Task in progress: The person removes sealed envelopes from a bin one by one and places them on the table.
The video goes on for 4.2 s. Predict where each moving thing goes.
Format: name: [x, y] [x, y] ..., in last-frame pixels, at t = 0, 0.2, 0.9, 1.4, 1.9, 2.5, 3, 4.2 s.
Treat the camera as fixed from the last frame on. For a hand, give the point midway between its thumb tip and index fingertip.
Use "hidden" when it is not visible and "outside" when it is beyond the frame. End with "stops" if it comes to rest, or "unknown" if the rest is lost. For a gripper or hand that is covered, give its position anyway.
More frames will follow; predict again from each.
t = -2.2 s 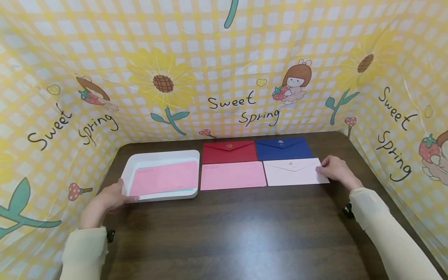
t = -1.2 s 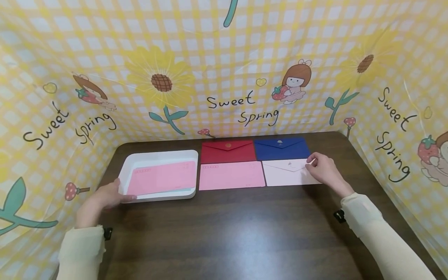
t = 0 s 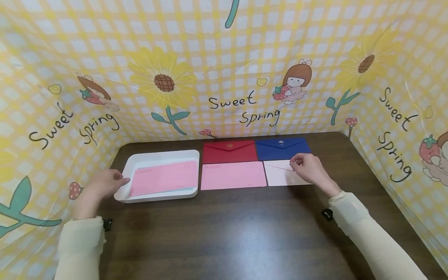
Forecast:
left hand: [118, 179] [122, 180] [128, 180] [130, 180] [132, 178] stops
right hand: [282, 163] [271, 163] [237, 163] [213, 167] [194, 170] [181, 174] [180, 181] [177, 178]

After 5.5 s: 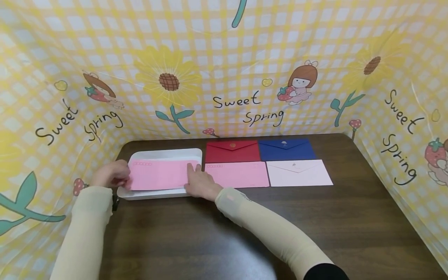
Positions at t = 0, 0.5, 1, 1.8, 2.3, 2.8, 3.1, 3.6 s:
pink envelope: [163, 175] [161, 173] [159, 173] [159, 172] [162, 170] [164, 168] [167, 169] [174, 170]
right hand: [181, 174] [182, 170] [182, 169] [186, 159] [189, 163] [190, 162] [192, 164] [196, 167]

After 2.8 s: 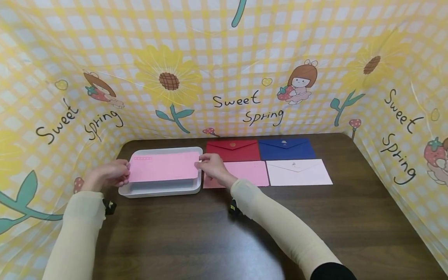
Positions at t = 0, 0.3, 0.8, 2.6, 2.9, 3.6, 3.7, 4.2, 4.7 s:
pink envelope: [164, 167] [167, 169] [173, 169] [191, 170] [192, 171] [195, 171] [195, 171] [197, 171] [200, 172]
left hand: [125, 172] [129, 173] [135, 174] unknown
right hand: [190, 162] [192, 163] [196, 166] [213, 167] [214, 167] [217, 168] stops

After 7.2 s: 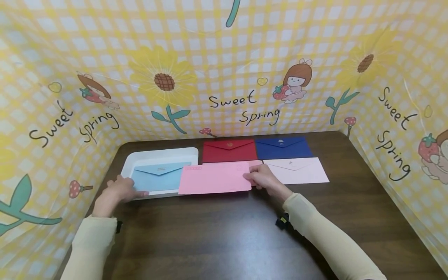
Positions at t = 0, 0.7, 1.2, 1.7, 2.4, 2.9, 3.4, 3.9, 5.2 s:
pink envelope: [216, 178] [221, 184] [226, 188] [231, 193] [234, 200] [235, 203] stops
right hand: [240, 176] [246, 182] [250, 185] [254, 189] [256, 195] [257, 198] [257, 199] [257, 200] [261, 196]

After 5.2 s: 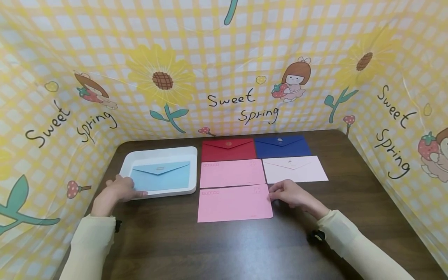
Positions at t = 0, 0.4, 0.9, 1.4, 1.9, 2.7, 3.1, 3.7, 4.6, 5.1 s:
left hand: [132, 193] [132, 193] [132, 193] [132, 193] [132, 193] [132, 191] [131, 189] [127, 180] [130, 178] [130, 178]
right hand: [260, 195] [261, 193] [255, 196] [251, 207] [251, 207] [251, 208] [250, 207] [248, 205] [237, 192] [222, 183]

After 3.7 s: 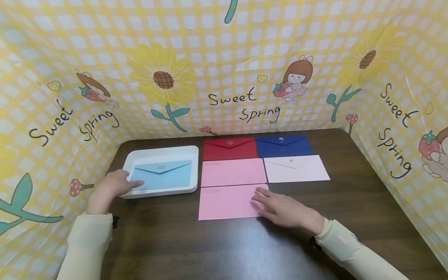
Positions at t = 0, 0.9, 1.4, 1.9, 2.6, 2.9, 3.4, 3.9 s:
right hand: [249, 204] [238, 191] [222, 182] [199, 174] [176, 171] [175, 173] [177, 181] [177, 180]

